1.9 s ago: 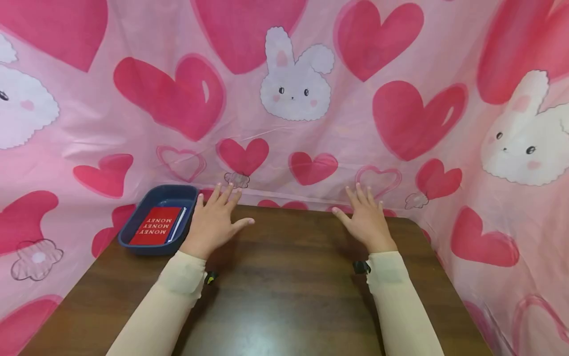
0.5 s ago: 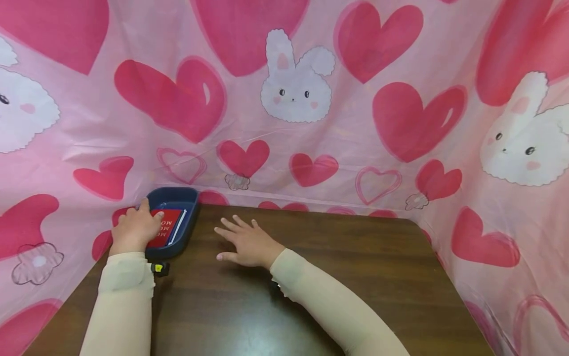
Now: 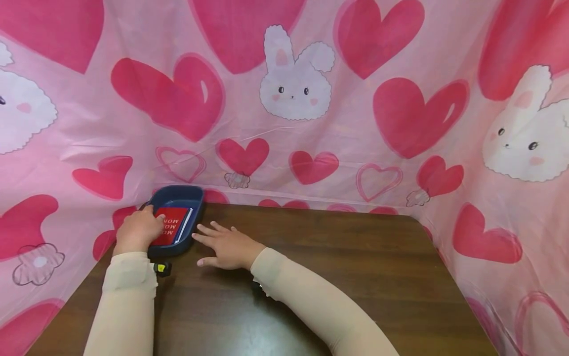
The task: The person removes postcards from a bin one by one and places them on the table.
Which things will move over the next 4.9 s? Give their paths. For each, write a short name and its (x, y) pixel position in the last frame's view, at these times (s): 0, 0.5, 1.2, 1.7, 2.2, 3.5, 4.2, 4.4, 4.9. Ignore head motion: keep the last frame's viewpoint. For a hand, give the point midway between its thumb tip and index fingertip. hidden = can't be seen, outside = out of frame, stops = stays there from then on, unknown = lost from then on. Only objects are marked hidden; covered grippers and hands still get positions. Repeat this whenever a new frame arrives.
dark blue plastic bin: (173, 220) (199, 220) (248, 227) (278, 227) (283, 229) stops
red MONEY postcard: (168, 225) (192, 227) (243, 234) (271, 234) (276, 236) (277, 233) (279, 230) (281, 229) (298, 213)
left hand: (152, 215) (177, 213) (224, 225) (252, 222) (257, 223) stops
right hand: (191, 253) (208, 244) (266, 236) (297, 232) (304, 235) (279, 226) (285, 222) (285, 212) (303, 199)

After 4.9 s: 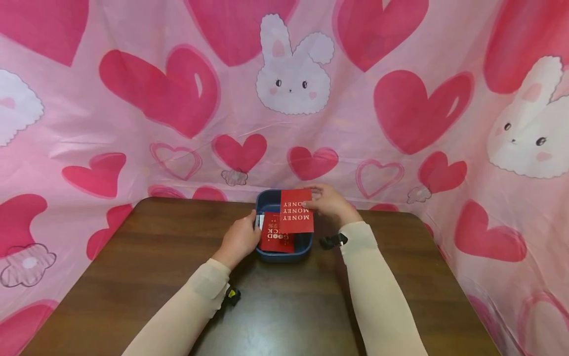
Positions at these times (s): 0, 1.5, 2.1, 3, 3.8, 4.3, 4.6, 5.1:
red MONEY postcard: (296, 211) (325, 232) (325, 234) hidden (319, 241) stops
red GOOD LUCK postcard: (278, 232) (278, 232) (278, 232) (278, 232) (273, 234) (272, 232) (273, 229) (282, 219)
right hand: (302, 196) (326, 221) (327, 220) (280, 209) (276, 224) (282, 222) (277, 210) (287, 201)

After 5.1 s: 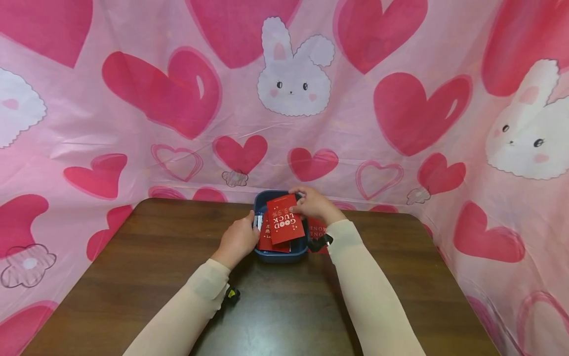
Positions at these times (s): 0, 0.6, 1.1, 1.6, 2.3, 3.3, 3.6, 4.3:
red GOOD LUCK postcard: (284, 219) (309, 214) (328, 214) (327, 228) (322, 233) (322, 233) (322, 233) (323, 227)
right hand: (288, 202) (318, 198) (338, 201) (335, 216) (327, 223) (328, 222) (330, 220) (321, 205)

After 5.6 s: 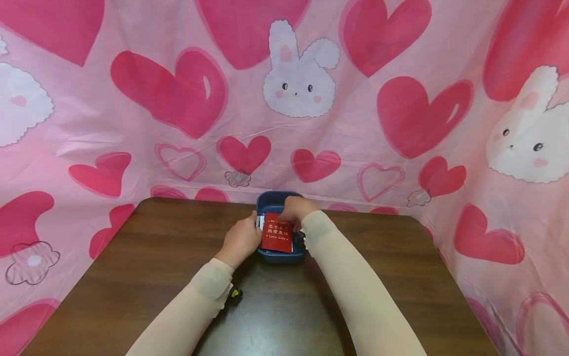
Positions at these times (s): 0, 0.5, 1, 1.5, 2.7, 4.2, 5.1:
red Love Life postcard: (277, 232) (277, 234) (277, 233) (281, 220) (339, 221) (330, 232) (333, 228)
right hand: (281, 222) (278, 227) (281, 224) (280, 205) (340, 209) (328, 224) (327, 213)

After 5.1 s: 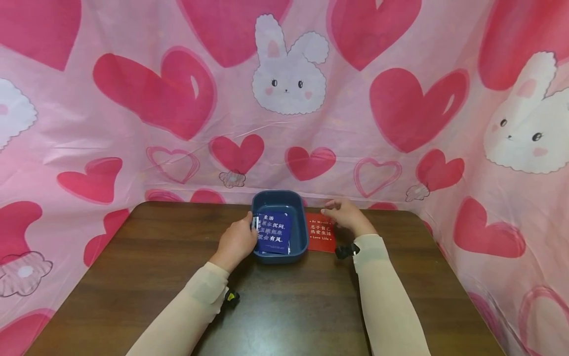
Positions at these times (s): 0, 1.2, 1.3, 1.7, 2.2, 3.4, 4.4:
blue postcard with four rows of white text: (274, 231) (269, 232) (270, 232) (269, 231) (267, 232) (306, 210) (327, 225)
right hand: (324, 211) (277, 218) (277, 218) (273, 221) (275, 224) (311, 203) (333, 218)

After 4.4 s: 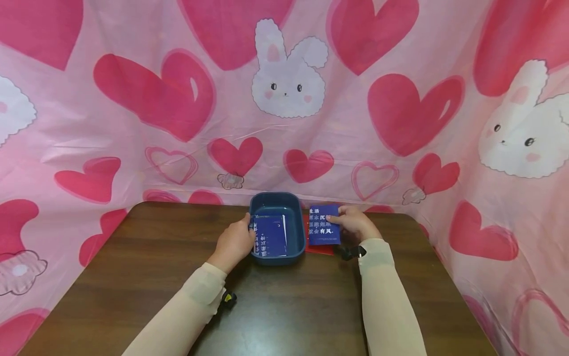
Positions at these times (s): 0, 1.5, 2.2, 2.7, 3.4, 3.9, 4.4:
right hand: (330, 220) (323, 222) (314, 212) (284, 209) (272, 225) (273, 227) (280, 217)

